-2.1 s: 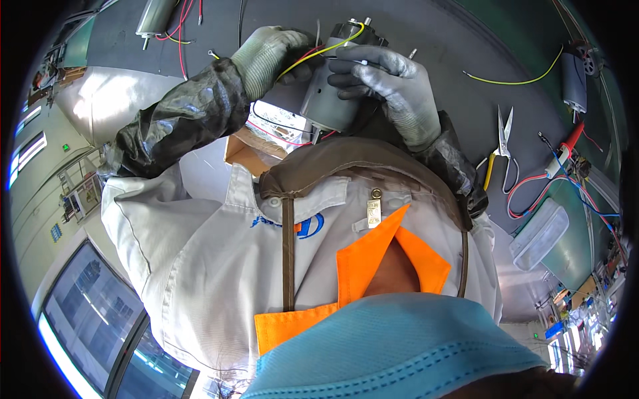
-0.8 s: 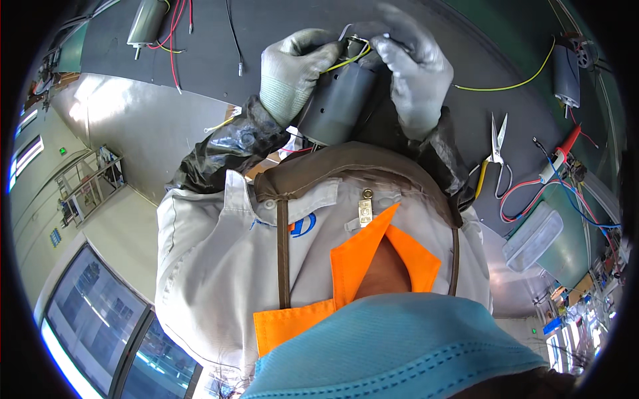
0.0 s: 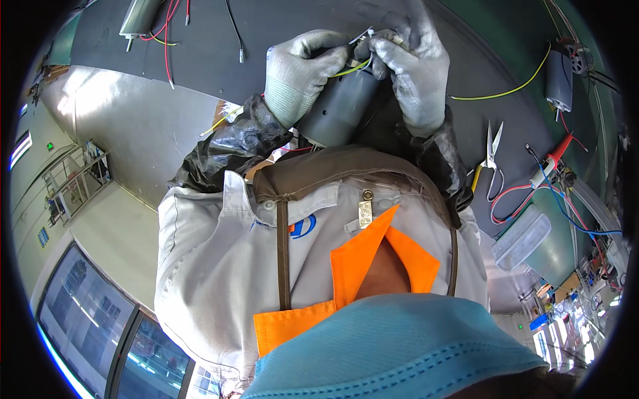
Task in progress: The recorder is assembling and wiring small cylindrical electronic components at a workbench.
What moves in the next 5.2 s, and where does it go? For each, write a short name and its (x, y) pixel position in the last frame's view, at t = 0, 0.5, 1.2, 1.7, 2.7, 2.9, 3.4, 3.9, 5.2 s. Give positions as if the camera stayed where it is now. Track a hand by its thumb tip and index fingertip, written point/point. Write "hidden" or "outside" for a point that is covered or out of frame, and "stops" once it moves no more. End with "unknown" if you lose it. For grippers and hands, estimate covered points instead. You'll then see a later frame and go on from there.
grey cylindrical motor with wires: (340, 102) (340, 103) (351, 112) (357, 108) (353, 106) (352, 99) (347, 107) stops
scissors with yellow handle: (489, 163) (489, 163) (489, 163) (489, 163) (488, 167) (487, 168) (463, 130) (450, 114) (526, 169)
white zip tie: (359, 36) (363, 35) (372, 41) (387, 35) (399, 24) (413, 28) (385, 44) (305, 35) (331, 46)
left hand: (344, 50)/(345, 43) (345, 47)/(344, 40) (362, 52)/(367, 33) (360, 60)/(357, 47) (374, 69)/(377, 50) (385, 44)/(387, 37) outside/(403, 7) outside (291, 107)/(307, 96)
right hand: (377, 37)/outside (388, 37)/outside (388, 39)/(380, 28) (406, 20)/(407, 20) (494, 119)/(511, 114) (460, 185)/(487, 179) (447, 156)/(458, 119) (441, 133)/(464, 107) (503, 143)/(513, 129)

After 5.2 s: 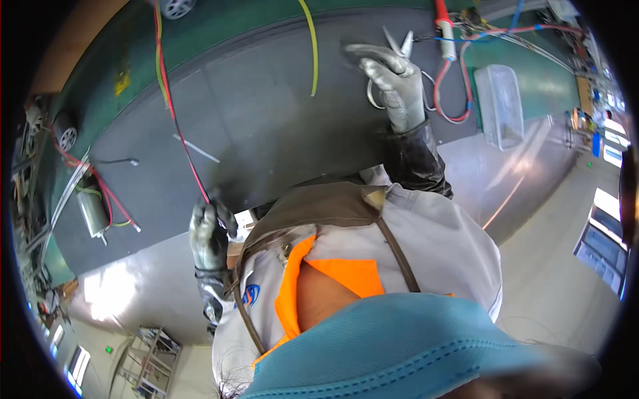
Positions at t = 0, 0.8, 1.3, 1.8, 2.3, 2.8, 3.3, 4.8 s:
scissors with yellow handle: (401, 60) (384, 69) stops
blue test lead with clip: (446, 39) (355, 126) (326, 119) (307, 98) (299, 103) (292, 104) (295, 111) (414, 74)
red and white test probe: (445, 27) (445, 27) (445, 27) (445, 27) (452, 13) (218, 2) outside (467, 56)
left hand: (208, 206)/(216, 189) (221, 104)/(241, 93) (227, 104)/(246, 92) (235, 110)/(250, 94) (248, 116)/(257, 104) (242, 110)/(250, 98) (242, 125)/(244, 107) (186, 261)/(174, 252)
right hand: (363, 68)/(355, 49) (301, 136)/(282, 118) (282, 110)/(269, 74) (308, 90)/(299, 56) (448, 17)/(451, 22) outside (360, 4)/outside outside

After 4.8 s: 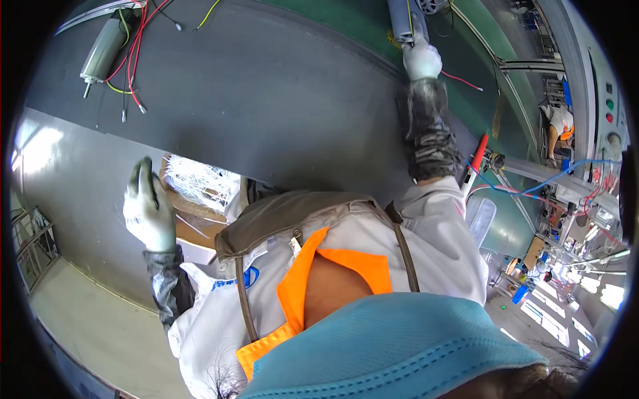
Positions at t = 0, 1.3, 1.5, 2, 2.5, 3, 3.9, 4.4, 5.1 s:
grey cylindrical motor with wires: (407, 18) (340, 143) (349, 155) (309, 136) (320, 144) (335, 157) (344, 178) (345, 192) (349, 186)
white zip tie: hidden hidden hidden hidden hidden hidden (411, 181) (365, 172) (363, 134)
left hand: (154, 179)/(148, 162) (297, 78)/(321, 71) (274, 126)/(268, 109) (294, 84)/(265, 100) (302, 104)/(287, 98) (327, 118)/(309, 113) (342, 144)/(308, 137) (333, 149)/(319, 161) (350, 139)/(346, 134)
right hand: (406, 46)/(413, 24) (368, 142)/(367, 124) (383, 203)/(374, 192) (276, 230)/(259, 216) (471, 197)/(472, 193) (498, 214)/(500, 211) (427, 162)/(424, 154) (374, 175)/(375, 163) (380, 147)/(376, 134)

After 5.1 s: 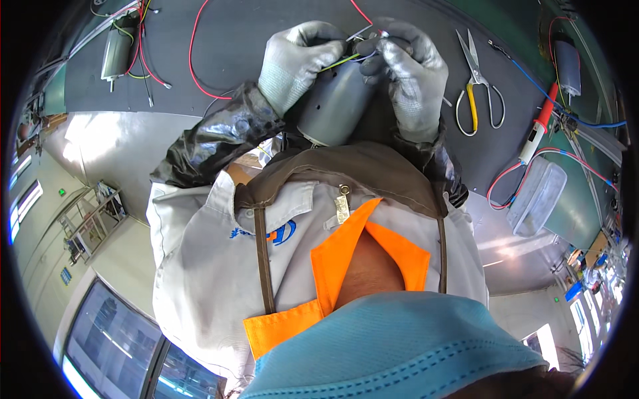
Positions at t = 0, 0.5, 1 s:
grey cylindrical motor with wires: (340, 98) (348, 103) (355, 101)
white zip tie: (361, 32) (389, 37) (400, 42)
left hand: (344, 42)/(344, 39) (371, 46)/(372, 39) (355, 53)/(355, 33)
right hand: (388, 45)/(380, 30) (387, 43)/(370, 28) (422, 37)/(420, 36)

